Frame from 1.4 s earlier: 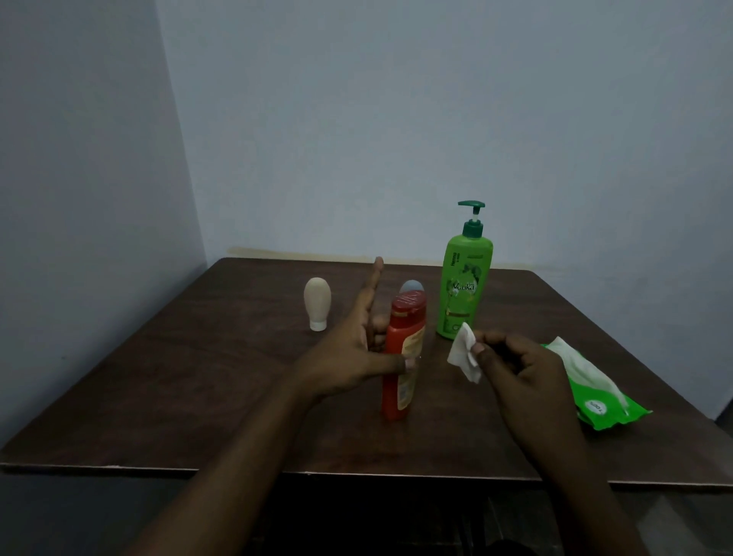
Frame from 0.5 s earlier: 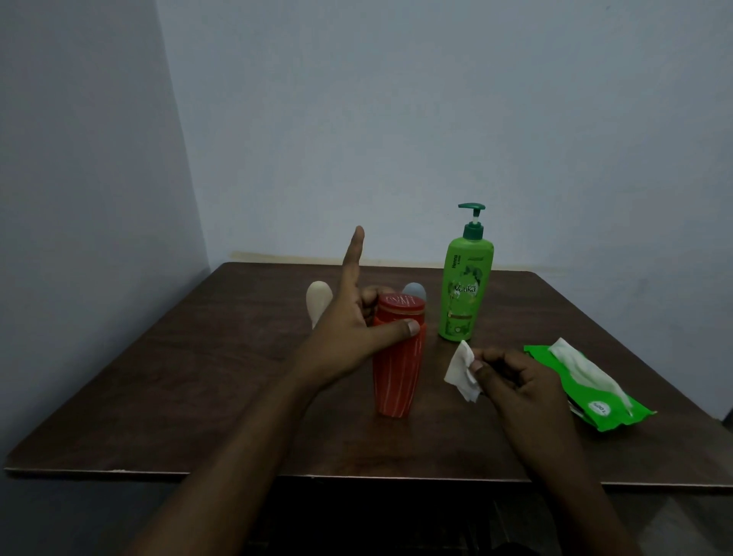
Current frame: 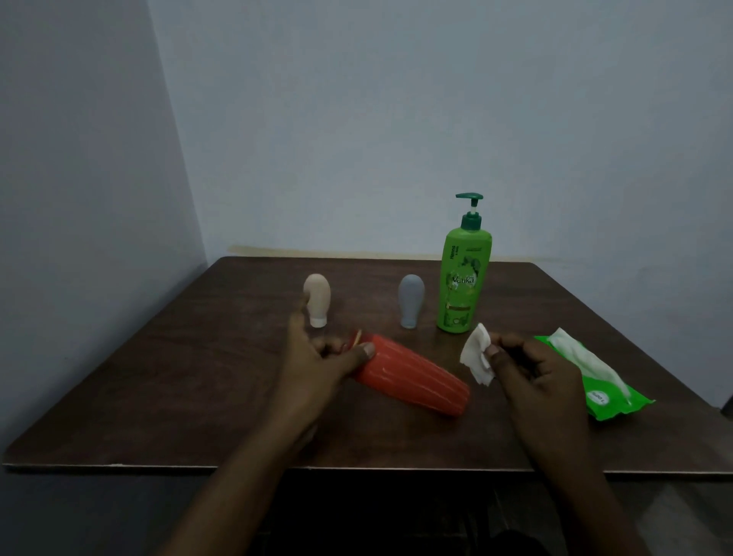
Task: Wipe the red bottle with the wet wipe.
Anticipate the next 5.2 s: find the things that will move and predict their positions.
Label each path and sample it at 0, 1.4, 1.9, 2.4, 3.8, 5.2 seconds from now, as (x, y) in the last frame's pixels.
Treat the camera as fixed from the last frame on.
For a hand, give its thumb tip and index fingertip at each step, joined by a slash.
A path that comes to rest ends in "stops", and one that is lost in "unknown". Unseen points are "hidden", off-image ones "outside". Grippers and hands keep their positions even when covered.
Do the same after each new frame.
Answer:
red shampoo bottle: (408, 375) (398, 400) (399, 402) (406, 403) (412, 402) (406, 404)
white wet wipe: (476, 353) (439, 383) (412, 387) (356, 392) (347, 389) (446, 375)
left hand: (371, 352)/(309, 294) (364, 440)/(353, 384) (363, 442)/(354, 383) (362, 445)/(355, 383) (363, 440)/(355, 389) (368, 445)/(357, 389)
right hand: (491, 350)/(484, 335) (454, 392)/(443, 382) (432, 405)/(416, 393) (373, 410)/(361, 394) (361, 407)/(352, 396) (450, 374)/(458, 389)

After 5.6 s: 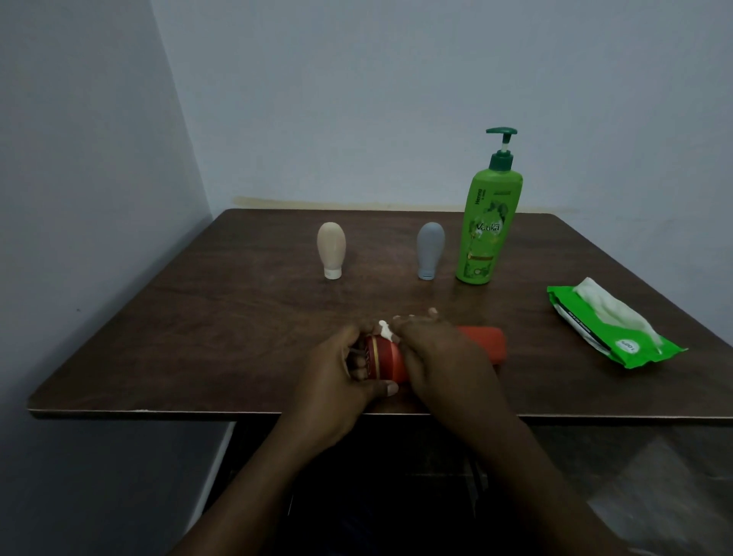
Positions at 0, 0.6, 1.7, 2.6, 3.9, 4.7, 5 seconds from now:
white wet wipe: (387, 331) (453, 337) (483, 332) (455, 340) (465, 321) (447, 325) (409, 331)
left hand: (395, 389)/(385, 332) (401, 380)/(386, 340) (405, 354)/(372, 368) (407, 373)/(393, 359) (399, 397)/(374, 354) (404, 398)/(388, 350) (404, 400)/(387, 351)
right hand: (406, 345)/(392, 329) (474, 356)/(460, 335) (491, 341)/(481, 322) (473, 354)/(457, 334) (476, 337)/(467, 323) (453, 334)/(445, 329) (430, 341)/(415, 324)

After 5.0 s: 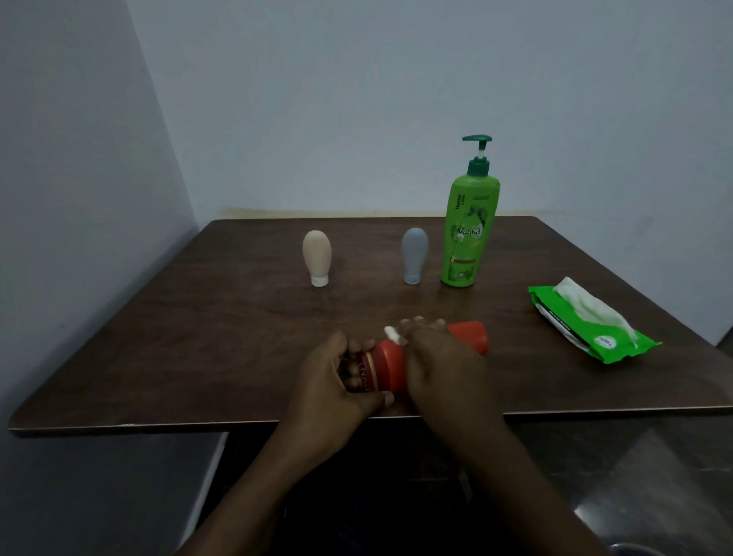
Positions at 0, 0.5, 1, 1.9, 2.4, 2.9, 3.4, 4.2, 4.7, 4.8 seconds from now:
red shampoo bottle: (424, 353) (435, 357) (428, 366) (410, 329) (429, 359) (426, 346) (428, 329) (482, 325) (493, 323) (490, 321)
white wet wipe: (393, 335) (384, 345) (457, 339) (429, 334) (411, 337) (438, 335) (457, 332) (515, 323) (530, 263) (513, 270)
left hand: (390, 403)/(372, 355) (387, 406)/(374, 354) (395, 403)/(377, 353) (429, 337)/(400, 304) (400, 320)/(374, 368) (396, 319)/(382, 357) (414, 304)/(391, 308) (493, 313)/(476, 268) (509, 324)/(494, 285) (503, 319)/(496, 286)
right hand: (413, 345)/(400, 328) (408, 374)/(391, 342) (478, 359)/(461, 333) (458, 353)/(436, 322) (436, 366)/(416, 332) (460, 354)/(438, 324) (475, 342)/(459, 316) (514, 291)/(506, 279) (551, 274)/(537, 261) (533, 291)/(522, 269)

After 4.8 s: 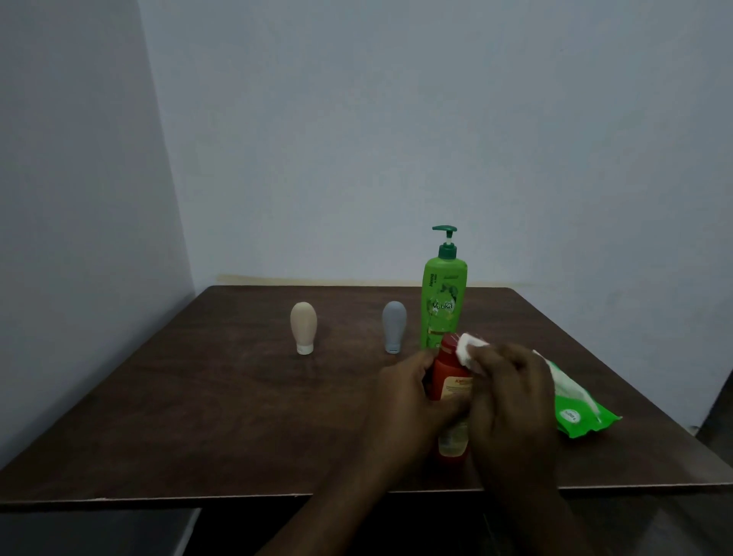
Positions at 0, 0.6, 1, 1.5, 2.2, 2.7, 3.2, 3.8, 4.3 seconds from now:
red shampoo bottle: (455, 395) (456, 392) (459, 393) (435, 389) (431, 392) (433, 393) (435, 393) (432, 380) (369, 368)
white wet wipe: (468, 350) (445, 361) (494, 365) (447, 359) (422, 342) (417, 346) (425, 350) (496, 360) (439, 401)
left hand: (467, 394)/(459, 362) (467, 387)/(458, 358) (464, 393)/(463, 358) (441, 398)/(444, 355) (433, 394)/(438, 353) (437, 395)/(441, 355) (436, 398)/(442, 356) (429, 401)/(437, 359) (384, 364)/(373, 346)
right hand: (485, 370)/(476, 349) (465, 379)/(456, 357) (507, 363)/(499, 354) (465, 371)/(456, 352) (449, 354)/(431, 334) (447, 355)/(425, 335) (446, 361)/(423, 341) (510, 346)/(495, 338) (449, 389)/(436, 386)

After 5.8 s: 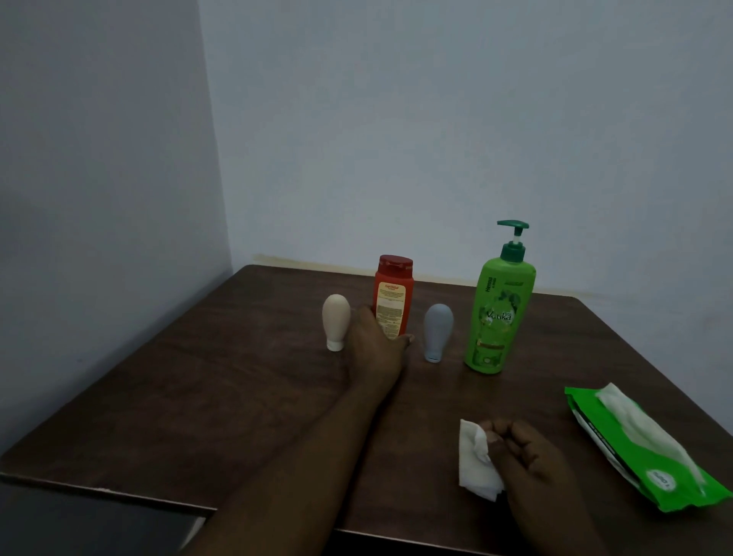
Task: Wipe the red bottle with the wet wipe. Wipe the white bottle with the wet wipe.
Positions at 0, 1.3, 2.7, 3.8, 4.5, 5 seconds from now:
white wet wipe: (478, 461) (482, 456) (494, 437) (425, 439) (408, 443) (430, 442)
small white squeeze bottle: (336, 322) (336, 322) (422, 475) (407, 468) (402, 473) (407, 470)
left hand: (411, 337)/(380, 313) (405, 352)/(382, 334) (400, 487)/(388, 396) (399, 490)/(391, 461) (397, 495)/(382, 427) (396, 495)/(389, 445)
right hand: (481, 437)/(474, 443) (483, 431)/(474, 434) (507, 427)/(501, 408) (450, 487)/(430, 440) (426, 481)/(409, 443) (430, 482)/(412, 445)

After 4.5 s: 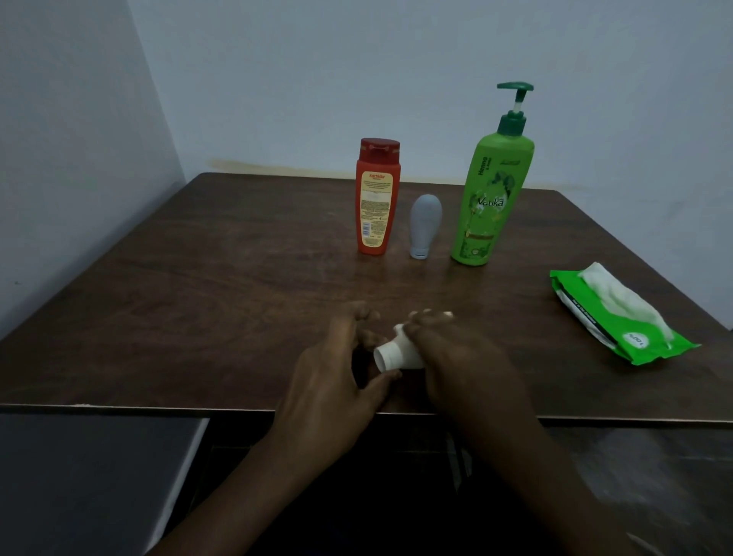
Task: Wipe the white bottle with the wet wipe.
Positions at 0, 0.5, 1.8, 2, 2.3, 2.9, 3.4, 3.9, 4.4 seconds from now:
white wet wipe: (403, 331) (425, 328) (445, 323) (418, 330) (422, 331) (448, 328) (448, 330) (445, 328) (423, 338)
left hand: (396, 377)/(379, 314) (394, 377)/(388, 330) (395, 369)/(389, 351) (394, 372)/(393, 340) (396, 368)/(388, 348) (397, 367)/(386, 358) (397, 357)/(390, 339) (396, 357)/(391, 342) (398, 371)/(394, 353)
right hand: (422, 363)/(403, 332) (427, 363)/(407, 332) (462, 361)/(447, 324) (436, 374)/(415, 340) (450, 370)/(429, 331) (468, 361)/(445, 331) (476, 360)/(451, 323) (473, 352)/(447, 316) (456, 378)/(430, 338)

